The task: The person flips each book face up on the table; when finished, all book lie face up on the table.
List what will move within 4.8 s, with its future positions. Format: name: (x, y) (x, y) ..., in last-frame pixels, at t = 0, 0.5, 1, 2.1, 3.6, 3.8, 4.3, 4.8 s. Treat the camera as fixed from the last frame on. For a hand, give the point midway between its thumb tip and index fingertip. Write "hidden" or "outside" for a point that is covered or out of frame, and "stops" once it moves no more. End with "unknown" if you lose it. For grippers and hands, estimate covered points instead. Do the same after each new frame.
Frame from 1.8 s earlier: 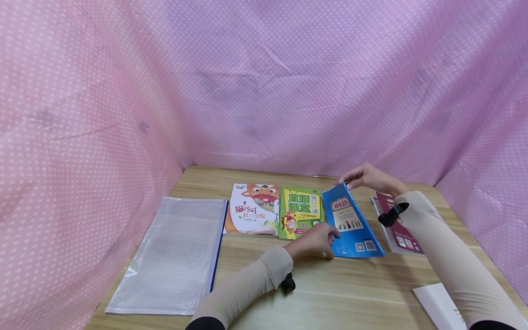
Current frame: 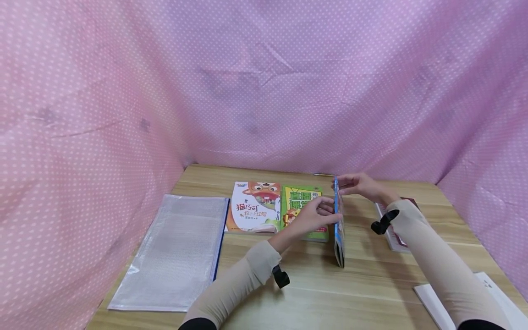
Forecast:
blue book: (339, 223) (337, 223) (337, 224) (339, 226) (348, 227) (349, 226) (350, 222) (351, 220)
left hand: (339, 211) (335, 212) (334, 215) (327, 224) (330, 233) stops
right hand: (336, 189) (334, 200) (337, 203) (345, 205) (352, 205) (353, 204) (356, 200) (356, 197)

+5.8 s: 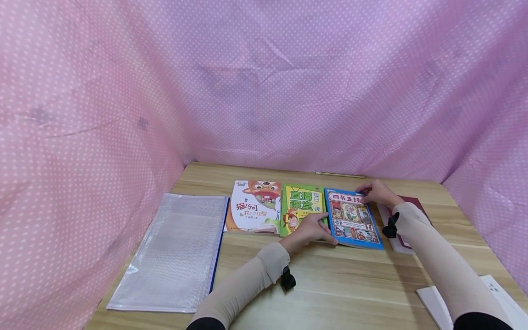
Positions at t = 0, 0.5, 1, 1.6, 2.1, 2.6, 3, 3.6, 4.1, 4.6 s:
left hand: (333, 229) (334, 230) (334, 229) (334, 230) (334, 232) (335, 232) (335, 232) (346, 231) (371, 228) (397, 227)
right hand: (359, 197) (358, 197) (359, 196) (359, 196) (358, 195) (359, 195) (359, 195) (368, 190) (392, 190) (407, 195)

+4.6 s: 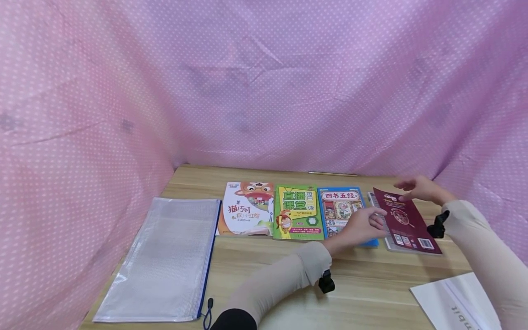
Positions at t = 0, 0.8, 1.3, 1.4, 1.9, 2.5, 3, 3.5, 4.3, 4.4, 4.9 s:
left hand: (390, 226) (397, 238) (401, 240) (398, 240) (392, 242) stops
right hand: (399, 193) (404, 200) (406, 202) (405, 203) (407, 203) (407, 203) (407, 203) (406, 202) (413, 192) (413, 191) (417, 185)

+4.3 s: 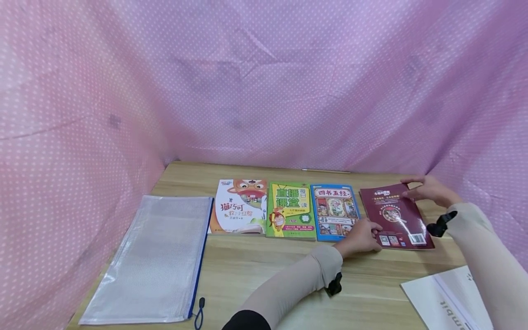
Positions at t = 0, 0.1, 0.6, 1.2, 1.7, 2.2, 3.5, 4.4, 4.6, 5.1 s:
maroon book: (395, 217) (396, 216) (398, 215) (398, 212) (392, 207) (383, 205) (379, 204) (362, 204) (362, 204) (366, 208)
left hand: (384, 243) (384, 243) (384, 242) (383, 242) (385, 240) (396, 224) (396, 209) (372, 208) (367, 208) (364, 212)
right hand: (404, 189) (405, 188) (409, 182) (402, 176) (393, 172) (385, 169) (377, 173) (363, 186) stops

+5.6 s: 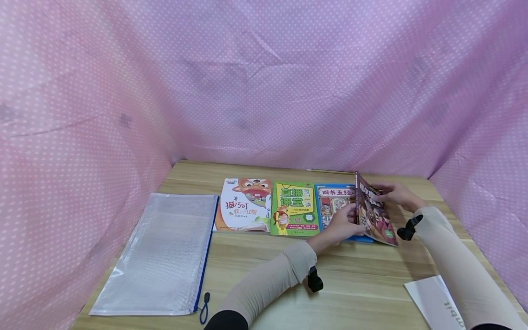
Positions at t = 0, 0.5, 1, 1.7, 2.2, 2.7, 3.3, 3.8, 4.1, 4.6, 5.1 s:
maroon book: (374, 211) (380, 214) (384, 217) (387, 217) stops
left hand: (365, 218) (370, 227) (371, 227) (374, 228) (376, 228) stops
right hand: (373, 192) (383, 196) (391, 198) (396, 198) stops

